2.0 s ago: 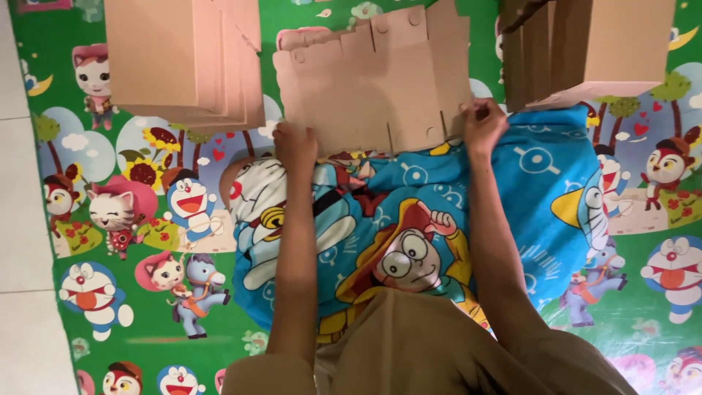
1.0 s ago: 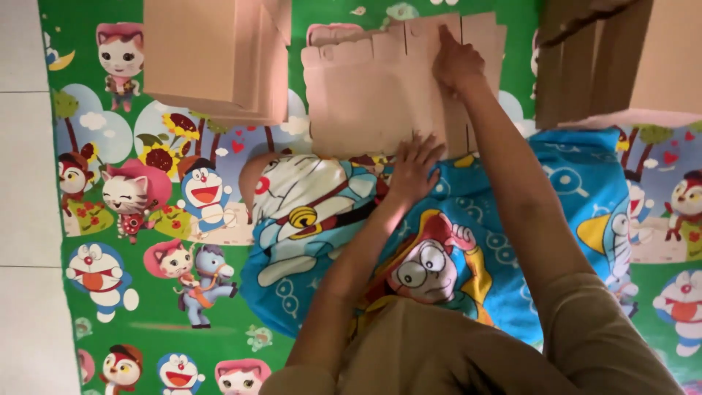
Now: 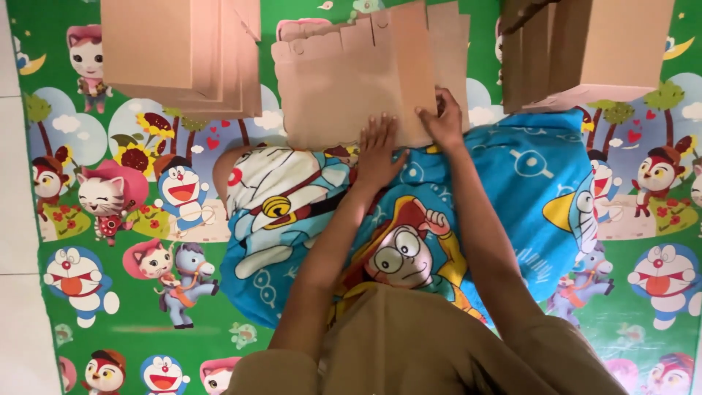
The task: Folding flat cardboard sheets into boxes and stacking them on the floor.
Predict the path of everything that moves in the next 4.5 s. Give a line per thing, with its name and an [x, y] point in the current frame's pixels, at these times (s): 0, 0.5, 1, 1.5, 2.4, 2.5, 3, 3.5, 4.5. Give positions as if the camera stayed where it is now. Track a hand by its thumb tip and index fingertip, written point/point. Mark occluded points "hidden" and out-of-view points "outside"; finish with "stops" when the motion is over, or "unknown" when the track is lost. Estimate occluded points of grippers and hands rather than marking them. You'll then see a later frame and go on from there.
flat die-cut cardboard box blank: [362, 86] [370, 81] [361, 78] [389, 90] [365, 84] [363, 85] [359, 87] [359, 77] [366, 92]
left hand: [409, 152]/[396, 117] [394, 141]/[405, 114] [364, 148]/[374, 119] [409, 166]/[421, 141] [372, 157]/[347, 122] [373, 156]/[347, 120] [382, 159]/[368, 121] [377, 162]/[365, 121] [290, 135]/[286, 133]
right hand: [416, 109]/[427, 95] [413, 114]/[415, 102] [428, 87]/[432, 70] [435, 120]/[447, 92] [376, 106]/[381, 92] [363, 111]/[371, 87] [373, 111]/[365, 86] [361, 107]/[360, 90] [364, 145]/[375, 115]

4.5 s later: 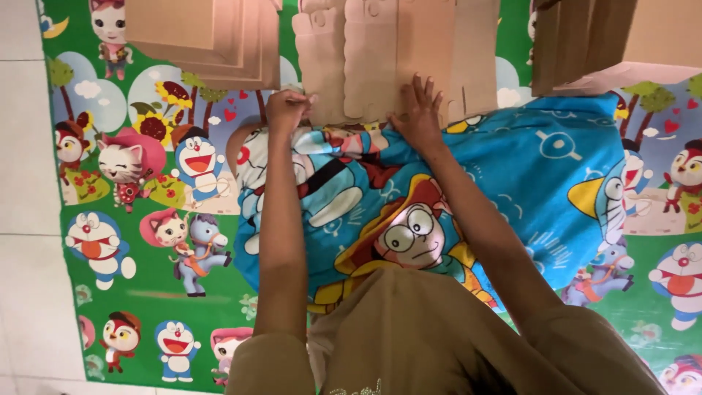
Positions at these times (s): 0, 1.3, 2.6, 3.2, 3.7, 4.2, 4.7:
flat die-cut cardboard box blank: [397, 59] [406, 55] [410, 43] [422, 54] [431, 51] stops
left hand: [315, 102]/[310, 100] [363, 89]/[353, 82] [384, 75]/[368, 67] [368, 67]/[364, 22] [435, 91]/[430, 41] [414, 63]/[427, 13] [428, 110]/[419, 84]
right hand: [390, 117]/[404, 86] [395, 109]/[394, 88] [390, 87]/[406, 60] [461, 90]/[459, 68] [453, 99]/[452, 74] [446, 98]/[446, 70] [456, 99]/[457, 74]

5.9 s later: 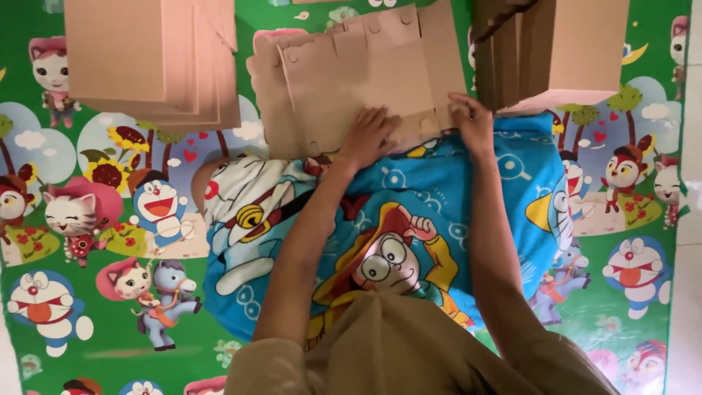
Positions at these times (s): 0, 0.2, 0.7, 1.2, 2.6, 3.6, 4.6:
flat die-cut cardboard box blank: [371, 83] [365, 86] [364, 88] [362, 86] [354, 77] [366, 61] [359, 58]
left hand: [398, 140]/[396, 118] [387, 106]/[382, 96] [393, 117]/[399, 101] [414, 135]/[415, 102] [284, 135]/[298, 116] [306, 124]/[308, 107] [315, 115]/[291, 90]
right hand: [457, 109]/[449, 96] [460, 131]/[446, 102] [430, 110]/[453, 107] [418, 117]/[435, 111] [386, 121]/[368, 103] [349, 111]/[356, 95] [341, 108]/[336, 68]

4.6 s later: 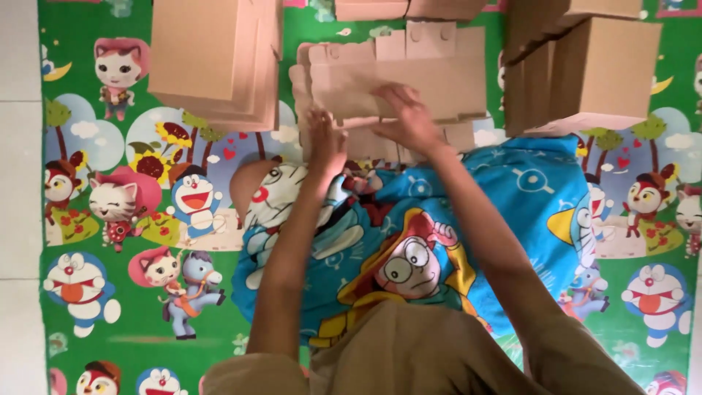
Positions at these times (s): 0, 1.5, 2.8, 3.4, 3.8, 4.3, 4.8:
flat die-cut cardboard box blank: [395, 83] [386, 97] [393, 100] [392, 98] [392, 100] [392, 111] [388, 109]
left hand: [345, 134]/[325, 108] [423, 129]/[432, 101] [407, 127]/[404, 87] [410, 115]/[398, 87] [337, 73]/[332, 54] [358, 118]/[340, 81] [387, 129]/[373, 85]
right hand: [375, 130]/[374, 91] [444, 125]/[454, 91] [440, 147]/[427, 91] [435, 132]/[411, 88] [443, 136]/[411, 93] [446, 137]/[411, 94] [443, 145]/[409, 98]

